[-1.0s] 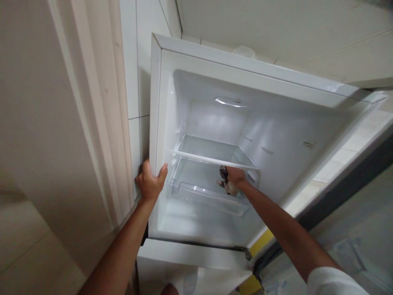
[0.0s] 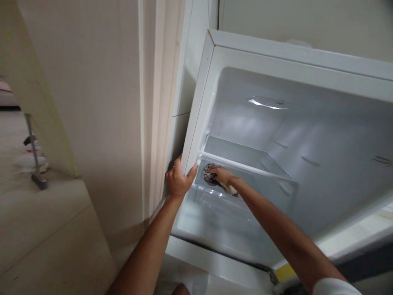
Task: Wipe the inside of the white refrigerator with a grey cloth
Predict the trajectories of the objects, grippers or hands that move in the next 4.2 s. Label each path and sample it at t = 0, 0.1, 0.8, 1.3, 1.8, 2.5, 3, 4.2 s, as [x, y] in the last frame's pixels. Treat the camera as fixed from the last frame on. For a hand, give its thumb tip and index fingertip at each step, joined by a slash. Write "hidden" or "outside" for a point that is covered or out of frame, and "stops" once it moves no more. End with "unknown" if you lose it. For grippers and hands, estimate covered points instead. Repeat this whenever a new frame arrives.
grey patterned cloth: [215, 178] [215, 179] [258, 198] [259, 232] [244, 214] [280, 194] [223, 154] [267, 157]
right hand: [215, 177]/[205, 172] [219, 178]/[207, 173] [260, 214]/[264, 214] [269, 231]/[283, 227] [253, 211]/[262, 207] [297, 190]/[314, 188] [225, 142]/[231, 133] [273, 151]/[270, 150]

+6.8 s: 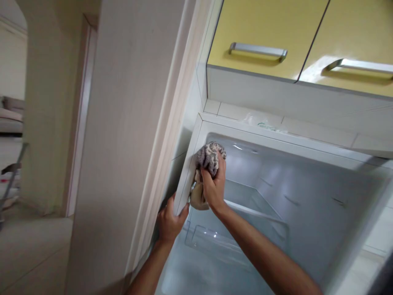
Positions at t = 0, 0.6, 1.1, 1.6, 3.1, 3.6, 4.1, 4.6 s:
grey patterned cloth: [207, 168] [213, 161] [233, 167] hidden [208, 190] [272, 198] [271, 182] [262, 179]
right hand: [205, 167]/[214, 149] [211, 160]/[209, 147] [239, 159]/[240, 155] unknown

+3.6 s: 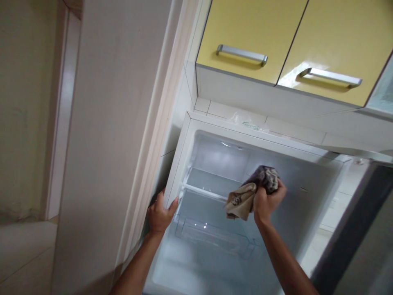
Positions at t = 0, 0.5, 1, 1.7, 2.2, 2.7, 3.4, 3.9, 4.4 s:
grey patterned cloth: [253, 189] [255, 176] [247, 174] [210, 158] [203, 173] [203, 181] [208, 241] outside outside
right hand: [260, 185]/[270, 177] [248, 174]/[246, 169] [238, 171]/[236, 169] [203, 157]/[199, 154] [197, 167]/[194, 165] [193, 173]/[192, 173] [222, 212]/[217, 210] unknown

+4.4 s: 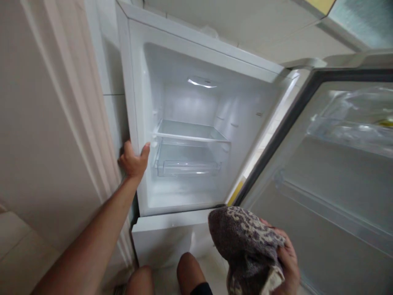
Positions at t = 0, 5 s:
grey patterned cloth: [247, 248] outside
left hand: [148, 145]/[134, 144] outside
right hand: [273, 241]/[273, 235] outside/[141, 291]

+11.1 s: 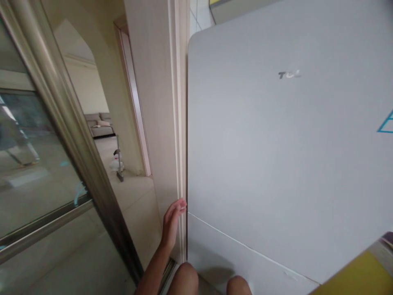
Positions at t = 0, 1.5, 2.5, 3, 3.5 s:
grey patterned cloth: [389, 241] [389, 241] outside outside outside
white refrigerator door: [282, 143] [281, 119] hidden hidden [222, 137]
left hand: [177, 206]/[182, 202] [188, 189]/[185, 180] unknown
right hand: [215, 269]/[218, 269] outside outside outside outside

